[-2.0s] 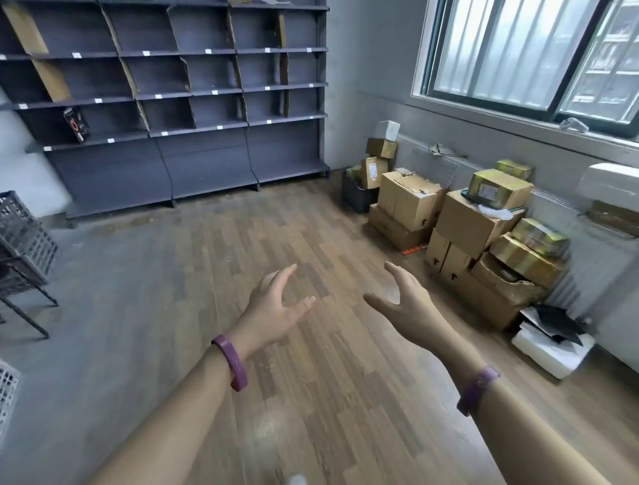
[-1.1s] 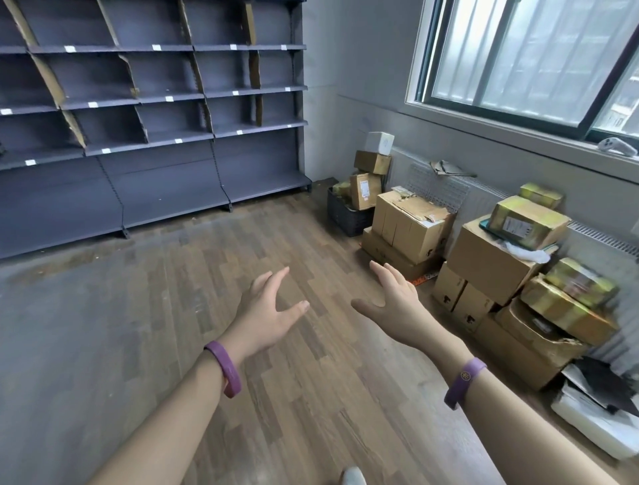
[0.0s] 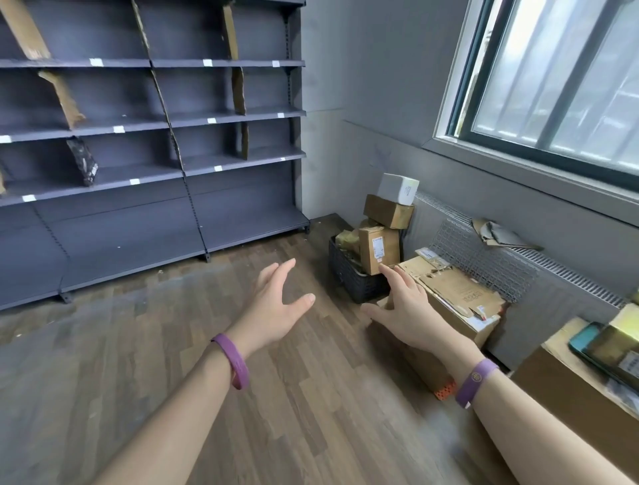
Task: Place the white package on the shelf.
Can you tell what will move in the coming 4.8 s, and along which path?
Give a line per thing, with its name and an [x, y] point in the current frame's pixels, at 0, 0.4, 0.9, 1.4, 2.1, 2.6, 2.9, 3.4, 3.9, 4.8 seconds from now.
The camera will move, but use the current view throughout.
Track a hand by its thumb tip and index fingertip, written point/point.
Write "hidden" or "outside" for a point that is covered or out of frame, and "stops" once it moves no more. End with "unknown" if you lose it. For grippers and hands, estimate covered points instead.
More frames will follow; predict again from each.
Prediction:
white foam package: [397, 189] [397, 189] [397, 189] [397, 189] [397, 189] [397, 189] [397, 189] [397, 188] [397, 189] [314, 117]
left hand: [311, 291]/[295, 256] [307, 209]/[299, 189] [317, 167]/[311, 157] [327, 142]/[321, 135] [333, 131]/[333, 128] [370, 137]/[373, 135] [383, 143]/[386, 142] [388, 167]/[392, 168] [386, 171]/[390, 171] [303, 114]/[302, 109]
right hand: [361, 302]/[379, 261] [342, 218]/[357, 196] [339, 175]/[349, 162] [343, 151]/[350, 142] [345, 142]/[355, 136] [381, 150]/[396, 147] [394, 155]/[408, 154] [396, 173]/[408, 174] [395, 174]/[407, 175] [326, 113]/[326, 108]

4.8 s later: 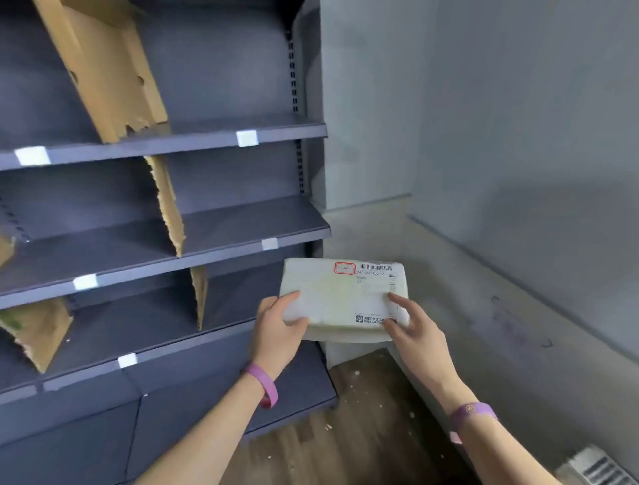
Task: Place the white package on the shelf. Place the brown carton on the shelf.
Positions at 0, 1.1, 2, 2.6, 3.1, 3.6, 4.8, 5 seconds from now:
white foam package: [344, 298] [243, 208] [250, 85] [228, 78] [231, 87] [231, 89] hidden hidden
left hand: [302, 318]/[301, 292] [205, 233]/[197, 210] [211, 106]/[194, 79] [194, 84]/[175, 46] [207, 128]/[190, 80] [217, 150]/[213, 114] [393, 258]/[407, 230] [457, 319]/[480, 291]
right hand: [386, 320]/[384, 296] [288, 219]/[281, 196] [297, 93]/[295, 69] [273, 63]/[272, 48] [262, 116]/[266, 71] [266, 152]/[258, 124] [443, 292]/[458, 257] [521, 378]/[555, 345]

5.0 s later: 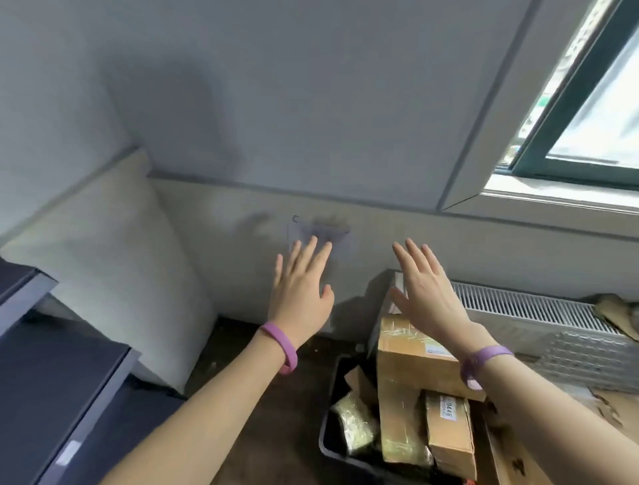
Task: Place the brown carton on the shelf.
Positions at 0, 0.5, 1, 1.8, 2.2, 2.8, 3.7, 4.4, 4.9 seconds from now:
brown carton wrapped in clear tape: [424, 357] [424, 357] [421, 360] [414, 361] [336, 340] outside hidden hidden hidden
left hand: [327, 279]/[328, 235] [435, 308]/[433, 279] [413, 336]/[406, 318] [401, 354]/[389, 340] [349, 363]/[319, 347] outside unknown
right hand: [395, 287]/[399, 242] [496, 331]/[498, 296] [476, 361]/[475, 332] [473, 369]/[472, 337] [409, 350]/[404, 313] outside/[190, 465] unknown

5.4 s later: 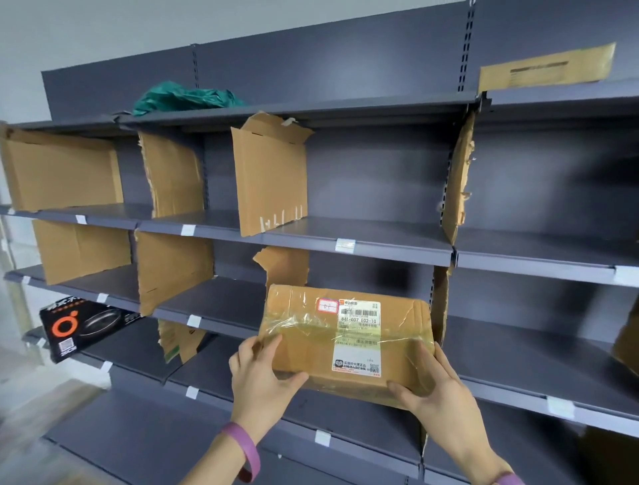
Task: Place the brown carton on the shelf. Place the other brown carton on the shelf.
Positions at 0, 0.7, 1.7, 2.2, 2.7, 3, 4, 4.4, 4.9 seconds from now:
brown carton wrapped in clear tape: [346, 340] [298, 275] [342, 188] [347, 202] [344, 201] [345, 203] [387, 210] hidden hidden
left hand: [306, 366]/[282, 328] [277, 312]/[255, 272] [315, 196]/[299, 181] [317, 214]/[308, 181] [320, 238]/[320, 220] [324, 243]/[321, 224] [535, 365]/[545, 324] outside unknown
right hand: [393, 381]/[417, 334] [359, 331]/[387, 282] [382, 197]/[405, 174] [391, 223]/[401, 188] [372, 254]/[382, 237] [369, 258]/[382, 240] [605, 419]/outside unknown

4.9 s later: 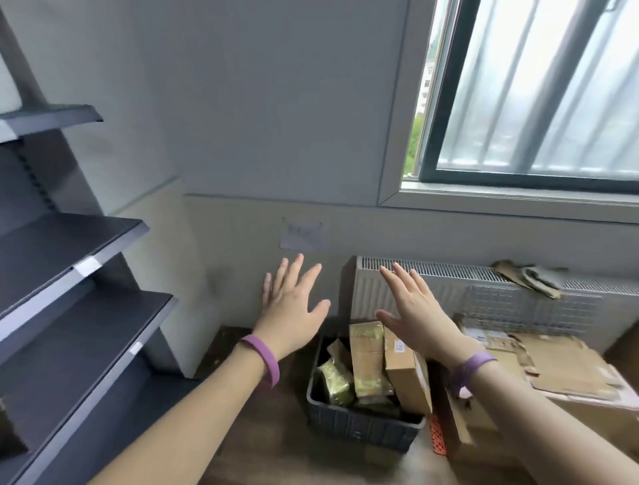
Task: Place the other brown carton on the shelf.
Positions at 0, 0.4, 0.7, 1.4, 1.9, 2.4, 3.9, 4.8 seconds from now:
brown carton labeled 0448: [407, 370] [407, 370] [407, 370] [407, 370] [407, 351] [412, 317] [279, 184] [161, 213]
left hand: [326, 295]/[319, 259] [362, 257]/[359, 236] [381, 256]/[380, 238] [408, 311]/[398, 302] [419, 357]/[394, 342] [421, 320]/[397, 307] [237, 199]/[214, 194] [157, 278]/[104, 257]
right hand: [375, 311]/[384, 266] [397, 279]/[408, 249] [408, 274]/[418, 249] [423, 323]/[423, 309] [429, 363]/[424, 352] [429, 335]/[433, 337] [316, 198]/[320, 182] [229, 204]/[216, 187]

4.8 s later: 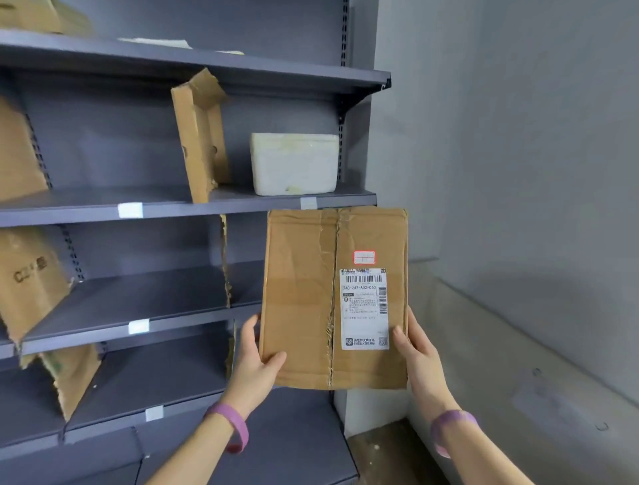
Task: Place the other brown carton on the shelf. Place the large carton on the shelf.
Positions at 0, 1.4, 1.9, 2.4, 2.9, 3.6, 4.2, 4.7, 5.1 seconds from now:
brown carton labeled 0448: [335, 298] [143, 430] [146, 373] [158, 306] [165, 305] [173, 300] [182, 289] stops
left hand: [284, 350]/[266, 312] outside/[10, 461] outside [44, 341]/[31, 315] [87, 296]/[70, 283] [85, 331]/[96, 297] [92, 313]/[101, 281] [161, 334]/[169, 304] [319, 436]/[336, 394]
right hand: [391, 325]/[394, 301] [137, 425]/[145, 409] [133, 382]/[148, 359] [145, 312]/[163, 297] [150, 290]/[169, 272] [171, 315]/[153, 295] [163, 305]/[152, 279] [189, 344]/[188, 310] [366, 473]/[377, 416]

